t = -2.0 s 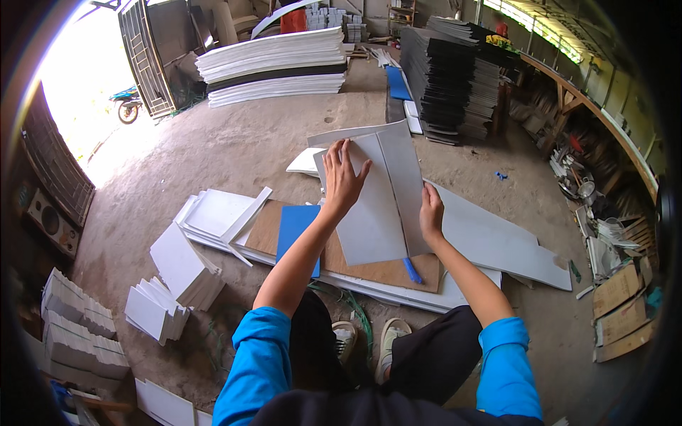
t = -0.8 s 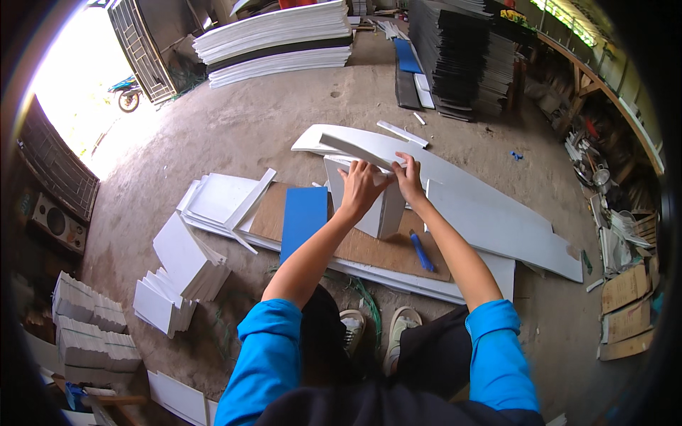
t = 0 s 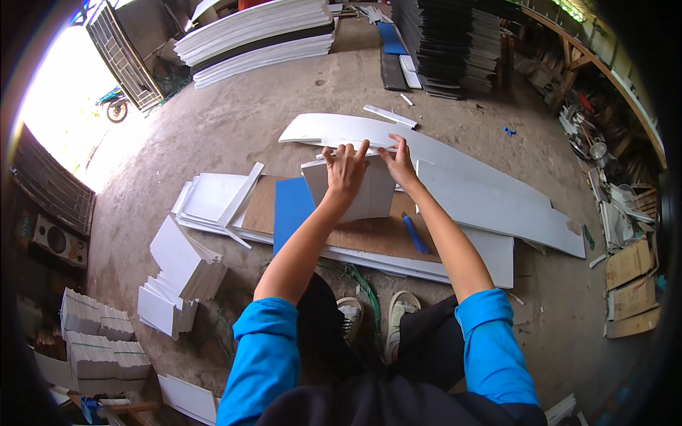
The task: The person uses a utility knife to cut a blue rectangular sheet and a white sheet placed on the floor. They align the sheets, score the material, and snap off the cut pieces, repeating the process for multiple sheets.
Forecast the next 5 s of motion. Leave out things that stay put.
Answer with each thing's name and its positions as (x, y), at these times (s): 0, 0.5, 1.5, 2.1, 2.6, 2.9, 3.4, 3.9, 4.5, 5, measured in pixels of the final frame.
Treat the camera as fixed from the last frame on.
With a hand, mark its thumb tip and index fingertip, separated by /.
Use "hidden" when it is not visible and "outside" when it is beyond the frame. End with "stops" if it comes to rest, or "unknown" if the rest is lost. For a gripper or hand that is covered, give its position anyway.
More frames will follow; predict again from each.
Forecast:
L-shaped white foam offcut: (382, 186) (384, 167) (378, 170) (380, 174) (381, 173) (381, 174) (383, 161) (384, 158) stops
blue utility knife: (415, 234) (415, 234) (421, 164) (389, 163) (384, 162) (384, 162) (379, 159) stops
left hand: (365, 163)/(365, 142) (365, 152)/(365, 139) (362, 156)/(359, 144) (362, 156)/(360, 141) (361, 156)/(359, 139) (361, 155)/(360, 139) (364, 159)/(360, 141) (363, 159)/(356, 130) (365, 155)/(356, 134) (366, 158)/(365, 139)
right hand: (377, 148)/(390, 134) (413, 193)/(418, 190) (428, 175)/(425, 167) (391, 174)/(401, 170) (388, 173)/(396, 168) (388, 173)/(395, 169) (382, 170)/(391, 174) (382, 172)/(393, 174) (386, 173)/(391, 171) (383, 176)/(388, 171)

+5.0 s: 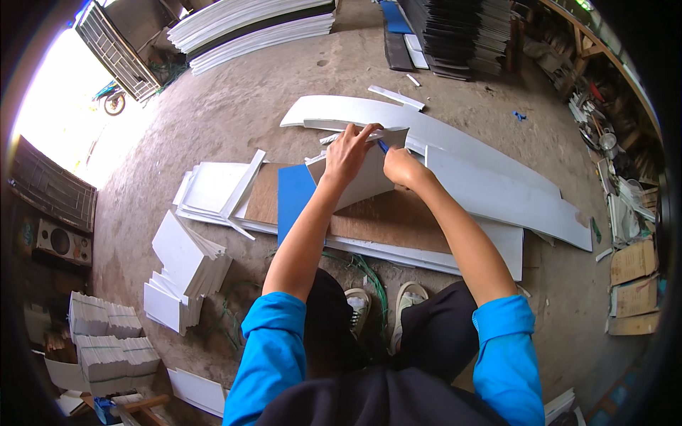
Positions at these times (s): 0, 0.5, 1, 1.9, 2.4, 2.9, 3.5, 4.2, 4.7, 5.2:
white rectangular foam panel: (354, 176) (353, 176) (349, 174) (341, 172) (338, 172) (341, 175) (347, 172) (345, 172) (334, 175) (277, 200)
L-shaped white foam offcut: (393, 143) (392, 143) (390, 142) (385, 158) (383, 153) (374, 150) (376, 151) (381, 149) (369, 146) (342, 158)
blue utility knife: (385, 148) (383, 150) (381, 151) (399, 194) (403, 189) (391, 169) (381, 187) (383, 207) (398, 211) (414, 215)
left hand: (374, 147)/(373, 126) (373, 145)/(376, 128) (374, 135)/(372, 121) (370, 140)/(366, 120) (367, 138)/(367, 120) (366, 145)/(369, 119) (370, 148)/(372, 121) (373, 148)/(371, 119) (350, 149)/(342, 140) (210, 216)/(214, 211)
right hand: (392, 165)/(397, 160) (395, 167)/(395, 159) (390, 169)/(390, 164) (408, 200)/(405, 208) (413, 192)/(417, 200) (402, 182)/(403, 181) (386, 196)/(391, 192) (390, 218)/(390, 212) (404, 218)/(408, 213) (378, 205)/(382, 199)

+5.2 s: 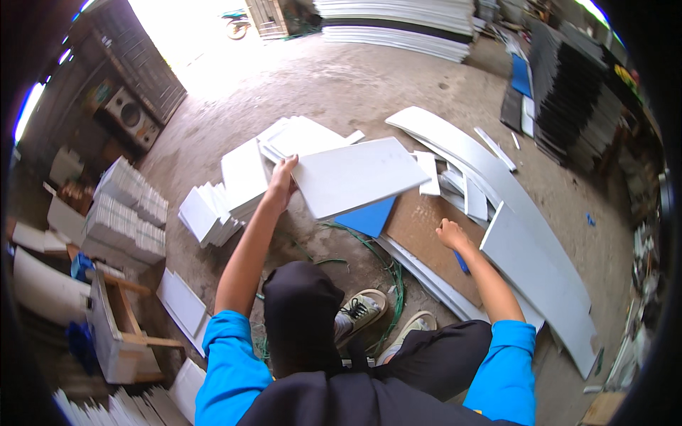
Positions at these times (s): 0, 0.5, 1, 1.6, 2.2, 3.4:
white rectangular foam panel: (358, 177) (260, 182) (236, 173) stops
blue utility knife: (460, 259) (460, 259) (460, 259) (460, 259) (450, 257) (504, 285)
long white foam sheet with notched end: (541, 279) (541, 279) (541, 279) (541, 279) (541, 279) (484, 276)
left hand: (296, 157)/(299, 156) (258, 225)/(248, 214) (239, 203)/(223, 197) (399, 233)/(406, 219) (418, 218)/(419, 212) (381, 239)/(383, 225)
right hand: (437, 230)/(443, 226) (321, 215)/(324, 203) (275, 189)/(279, 176) (476, 252)/(479, 246) (457, 267)/(462, 251) (499, 296)/(515, 287)

